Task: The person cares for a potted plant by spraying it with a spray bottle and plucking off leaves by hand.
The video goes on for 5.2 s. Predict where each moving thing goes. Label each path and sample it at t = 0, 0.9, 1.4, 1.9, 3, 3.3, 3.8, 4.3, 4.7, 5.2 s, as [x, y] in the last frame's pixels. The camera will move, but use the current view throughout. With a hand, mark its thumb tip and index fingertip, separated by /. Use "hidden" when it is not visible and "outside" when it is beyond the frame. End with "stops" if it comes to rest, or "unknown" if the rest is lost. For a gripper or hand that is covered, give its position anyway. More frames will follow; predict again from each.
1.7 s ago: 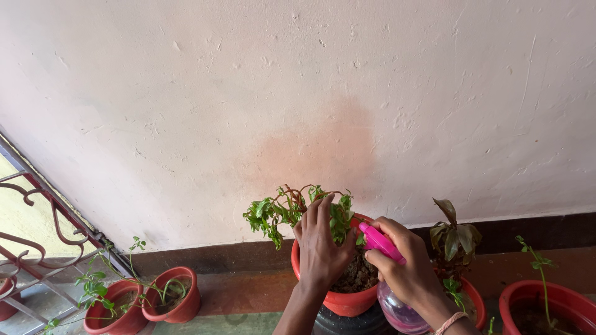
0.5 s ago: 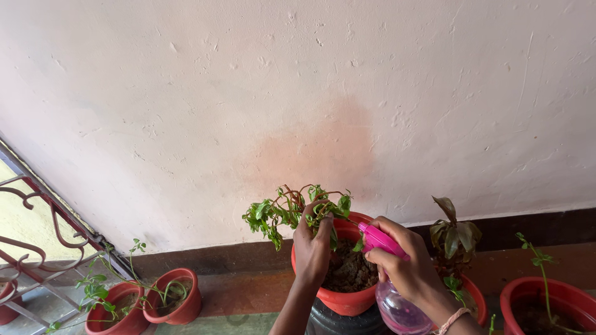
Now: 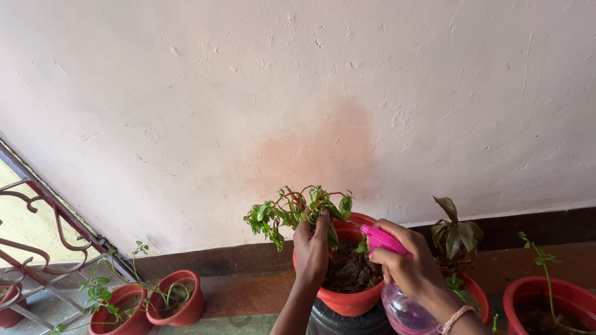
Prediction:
pink spray bottle: [400, 285] [411, 286] [417, 286] [422, 286] [421, 285] [422, 287] stops
left hand: [322, 211]/[328, 214] [340, 222]/[308, 196] [359, 239]/[348, 204] [357, 233]/[344, 198] [345, 229]/[336, 202] [354, 224]/[339, 204] [345, 230]/[339, 206] [353, 224]/[344, 209] [345, 230]/[340, 210] [348, 222]/[346, 220]
right hand: [372, 253]/[367, 242] [381, 255]/[377, 245] [387, 251]/[385, 245] [392, 250]/[390, 246] [390, 254]/[386, 244] [393, 259]/[388, 250] [388, 257]/[387, 249] [389, 259]/[380, 246] [390, 263]/[388, 256] [383, 260]/[378, 240]

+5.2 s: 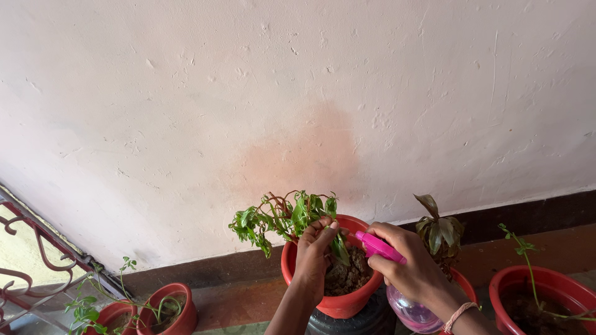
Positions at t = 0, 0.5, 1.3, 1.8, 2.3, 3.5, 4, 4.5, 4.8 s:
pink spray bottle: [403, 286] [406, 286] [407, 284] [407, 282] [408, 283] [409, 282] [398, 281] [382, 283] [378, 280]
left hand: [332, 223]/[331, 221] [326, 223]/[341, 223] [330, 227]/[349, 222] [330, 227]/[340, 227] [329, 226]/[333, 225] [339, 244]/[344, 219] [317, 242]/[315, 237] [307, 235]/[290, 223] [304, 232]/[291, 224]
right hand: [367, 259]/[362, 239] [369, 259]/[362, 234] [370, 258]/[368, 247] [370, 257]/[365, 238] [374, 257]/[374, 249] [374, 253]/[378, 248] [367, 257]/[363, 243] [352, 254]/[349, 232] [347, 253]/[345, 232]

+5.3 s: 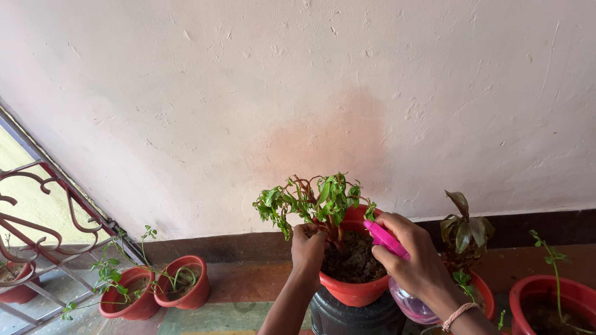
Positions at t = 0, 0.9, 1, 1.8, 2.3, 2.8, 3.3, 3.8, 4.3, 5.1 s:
pink spray bottle: [405, 275] [412, 288] [410, 287] [408, 280] [423, 283] [431, 286] [430, 290] [430, 288] [429, 294] [449, 300]
left hand: [323, 234]/[316, 229] [326, 234]/[317, 224] [325, 233]/[319, 224] [341, 248]/[325, 232] [390, 296]/[387, 279] [369, 300]/[377, 282] [390, 285]/[390, 269] [338, 296]/[352, 285] [379, 292]/[373, 280] [362, 253]/[351, 235]
right hand: [374, 246]/[375, 224] [376, 253]/[380, 246] [374, 254]/[376, 243] [378, 251]/[378, 237] [392, 251]/[392, 238] [397, 254]/[397, 243] [397, 255]/[397, 247] [392, 248]/[392, 234] [401, 257]/[396, 238] [413, 262]/[412, 256]

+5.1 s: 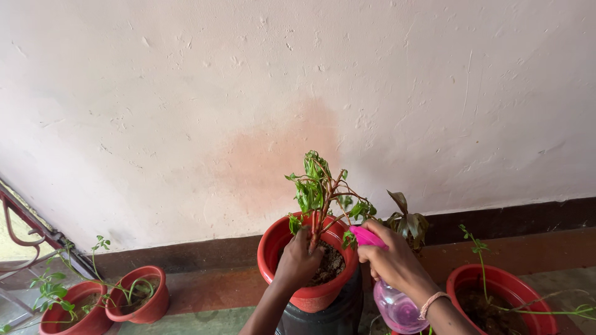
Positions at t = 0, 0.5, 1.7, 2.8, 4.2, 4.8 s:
pink spray bottle: [391, 283] [368, 275] [370, 267] [406, 279] [414, 279] [429, 283]
left hand: [320, 249]/[311, 233] [320, 227]/[318, 216] [321, 220]/[320, 211] [357, 236]/[360, 230] [355, 241]/[355, 217] [353, 231]/[348, 209]
right hand: [361, 252]/[361, 247] [343, 246]/[347, 223] [349, 233]/[348, 227] [374, 250]/[374, 240] [383, 251]/[384, 238] [398, 252]/[399, 246]

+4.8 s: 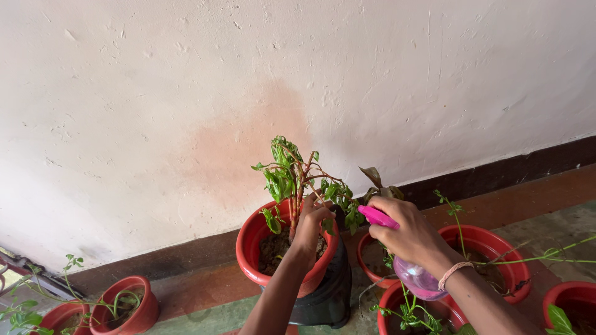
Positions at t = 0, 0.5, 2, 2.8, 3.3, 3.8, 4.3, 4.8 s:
pink spray bottle: [407, 254] [407, 257] [379, 250] [357, 251] [359, 261] stops
left hand: [328, 215]/[321, 193] [334, 208]/[337, 193] [311, 222]/[315, 211] [293, 226]/[291, 218] [292, 233]/[293, 219] stops
right hand: [373, 229]/[374, 223] [374, 232]/[375, 221] [346, 220]/[350, 216] [326, 222]/[330, 219] [327, 237]/[322, 230] [328, 237]/[324, 227] [330, 234]/[328, 232] [329, 233]/[333, 233]

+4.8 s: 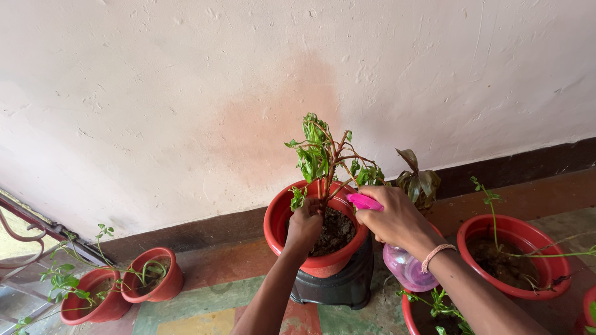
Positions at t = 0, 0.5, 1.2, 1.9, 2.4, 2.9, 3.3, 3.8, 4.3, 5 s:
pink spray bottle: [396, 243] [392, 239] [392, 237] [399, 235] [404, 236] [389, 231] [382, 223] [386, 227] [354, 220] [376, 228]
left hand: [318, 211]/[319, 200] [317, 210]/[318, 201] [316, 208]/[319, 194] [372, 236]/[357, 231] [342, 243]/[344, 236] [354, 246]/[339, 234] [334, 201]/[330, 206] [319, 189]/[330, 188] [309, 201]/[324, 203] [301, 189]/[307, 182]
right hand: [363, 213]/[367, 214] [360, 206]/[366, 209] [361, 205]/[364, 206] [369, 202]/[372, 201] [374, 205]/[377, 204] [361, 201]/[365, 199] [364, 195]/[360, 183] [356, 201]/[359, 173] [325, 197]/[327, 193] [343, 200]/[346, 199]

